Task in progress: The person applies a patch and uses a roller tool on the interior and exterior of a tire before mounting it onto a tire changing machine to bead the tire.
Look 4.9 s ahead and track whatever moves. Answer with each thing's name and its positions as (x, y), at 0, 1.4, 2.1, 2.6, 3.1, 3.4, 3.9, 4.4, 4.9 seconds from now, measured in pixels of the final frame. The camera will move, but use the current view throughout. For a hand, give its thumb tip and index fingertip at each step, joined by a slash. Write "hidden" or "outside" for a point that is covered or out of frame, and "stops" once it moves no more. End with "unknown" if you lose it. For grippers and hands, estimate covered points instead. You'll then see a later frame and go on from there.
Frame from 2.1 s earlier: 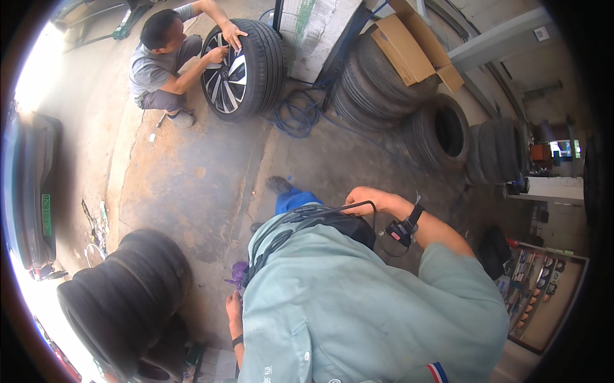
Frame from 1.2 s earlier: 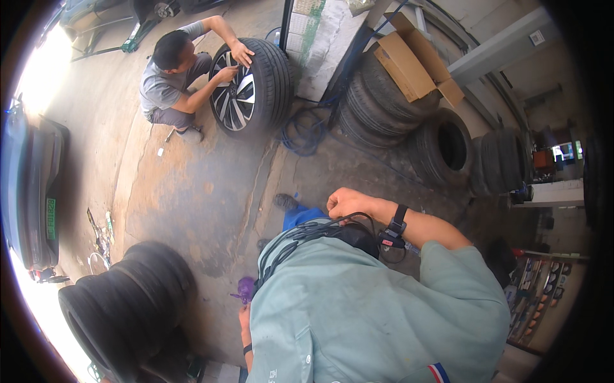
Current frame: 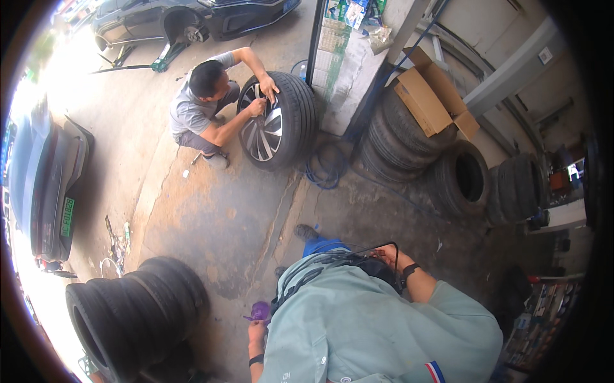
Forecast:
left hand: (264, 320)/(265, 321) (271, 321)/(270, 322) (256, 314)/(258, 317) (236, 208)/(232, 209) (263, 130)/(258, 126) (266, 118)/(264, 107) (267, 105)/(264, 103) stops
right hand: (374, 247)/(372, 250) (375, 246)/(374, 248) (383, 225)/(382, 226) (314, 120)/(316, 117) (282, 91)/(288, 80) stops

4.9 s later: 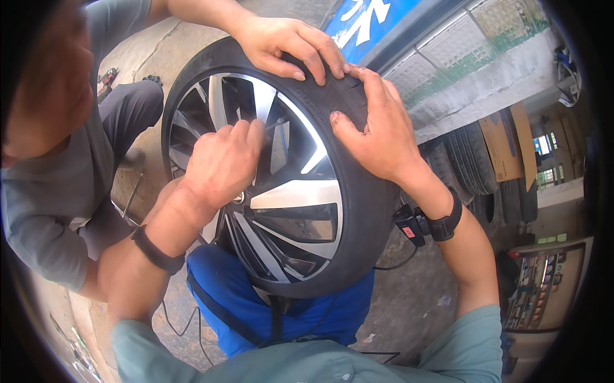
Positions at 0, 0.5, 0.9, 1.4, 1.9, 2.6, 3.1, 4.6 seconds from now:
left hand: (255, 144)/(253, 135) (262, 139)/(250, 140) (266, 141)/(257, 132) (263, 138)/(253, 139) (263, 146)/(248, 147) (264, 143)/(250, 150) (259, 148)/(238, 140) (266, 137)/(264, 160)
right hand: (338, 115)/(354, 70) (340, 116)/(350, 65) (293, 118)/(291, 110) (280, 120)/(282, 118) (283, 124)/(285, 121) (283, 124)/(287, 123) (284, 124)/(288, 120) (277, 122)/(285, 121)

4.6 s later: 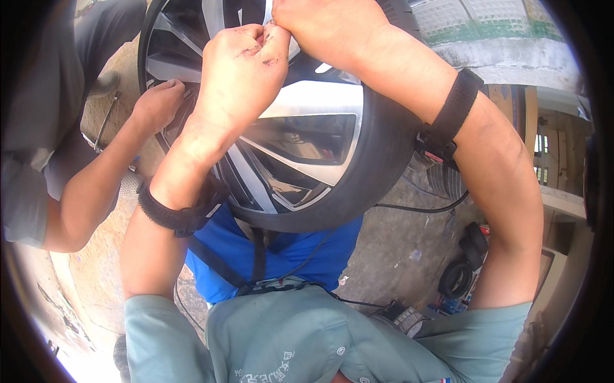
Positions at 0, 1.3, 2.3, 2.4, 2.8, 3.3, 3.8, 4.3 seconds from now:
red-handled valve core tool: hidden (284, 22) (267, 111) (268, 110) (271, 114) (252, 117) (197, 114) (171, 267)
left hand: (277, 27)/(267, 56) (284, 12)/(251, 43) (266, 113)/(261, 119) (267, 113)/(261, 119) (274, 116)/(263, 119) (262, 113)/(250, 113) (214, 110)/(202, 108) (176, 278)/(168, 274)
right hand: (290, 16)/(299, 18) (388, 24)/outside (413, 21)/outside (413, 20)/outside (411, 24)/(415, 0) (389, 27)/outside (338, 16)/outside (445, 293)/(441, 285)

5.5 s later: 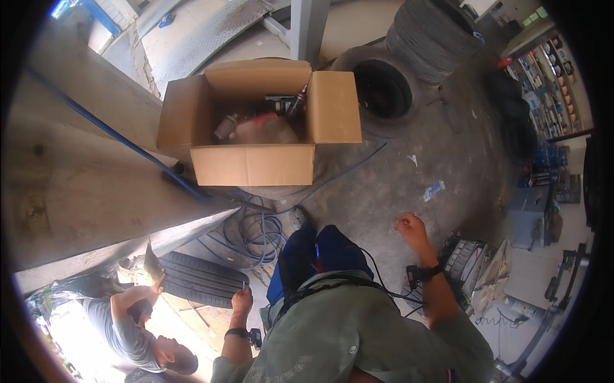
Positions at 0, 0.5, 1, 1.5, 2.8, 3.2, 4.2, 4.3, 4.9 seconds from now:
red-handled valve core tool: (244, 288) (266, 310) (299, 316) hidden (282, 357) (249, 368) (204, 340) (203, 336) (190, 308)
aerosol can with red straw: (298, 101) (298, 101) (257, 113) (295, 85) (284, 127) (284, 127) hidden hidden hidden
left hand: (250, 286)/(249, 293) (271, 307)/(276, 312) (302, 311)/(310, 317) (301, 303)/(311, 309) (282, 355)/(285, 351) (250, 367)/(254, 364) (187, 315)/(183, 310) (185, 309)/(181, 303) (177, 291)/(180, 284)
right hand: (401, 221)/(400, 218) (291, 121)/(287, 108) (260, 119)/(258, 104) (287, 91)/(286, 78) (285, 357)/(290, 350) (252, 370)/(261, 371) (206, 342)/(204, 345) (204, 338)/(202, 342) (192, 311)/(189, 314)

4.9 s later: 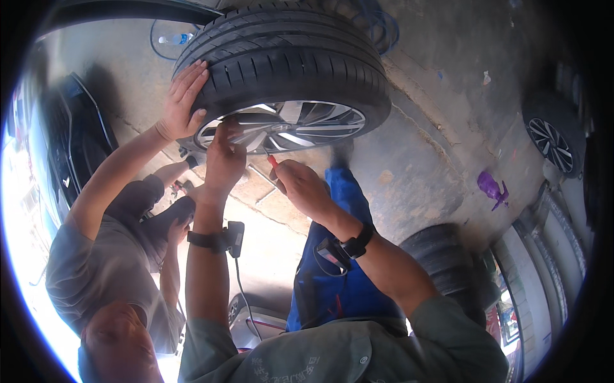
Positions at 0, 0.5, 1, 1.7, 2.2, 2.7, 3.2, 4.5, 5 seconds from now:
red-handled valve core tool: (272, 161) (266, 157) (254, 146) (248, 135) (251, 121) (255, 118) (253, 115) (254, 108) (251, 106)
left hand: (232, 143)/(233, 119) (220, 129)/(232, 116) (236, 107)/(253, 106) (232, 109)/(233, 114) (229, 108)/(237, 109) (232, 95)/(244, 94) (230, 97)/(241, 96) (229, 98)/(243, 97) (237, 93)/(250, 98)
right hand: (280, 165)/(274, 181) (272, 162)/(270, 173) (258, 156)/(260, 161) (252, 143)/(256, 147) (255, 130)/(258, 127) (260, 128)/(262, 122) (259, 123)/(263, 126) (254, 116)/(256, 113) (257, 112)/(269, 117)

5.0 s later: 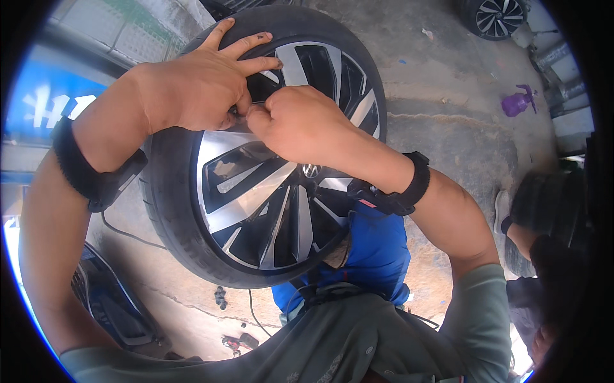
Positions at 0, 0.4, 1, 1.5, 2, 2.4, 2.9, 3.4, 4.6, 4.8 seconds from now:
red-handled valve core tool: (246, 117) (244, 120) (252, 117) (258, 110) (250, 116) (249, 111) (254, 113) (267, 117) (263, 111) (254, 111)
left hand: (223, 115)/(243, 118) (224, 111)/(239, 114) (232, 123)/(235, 126) (234, 117)/(240, 115) (237, 122)/(238, 119) (244, 124)/(241, 125) (245, 122)/(247, 121) (241, 110)/(241, 113) (241, 118)/(238, 120) (234, 117)/(247, 109)
right hand: (256, 115)/(279, 132) (247, 124)/(256, 145) (259, 119)/(284, 129) (263, 114)/(283, 134) (251, 116)/(274, 138) (262, 118)/(280, 130) (263, 116)/(299, 120) (262, 111)/(283, 131) (269, 119)/(302, 119) (264, 117)/(281, 118)

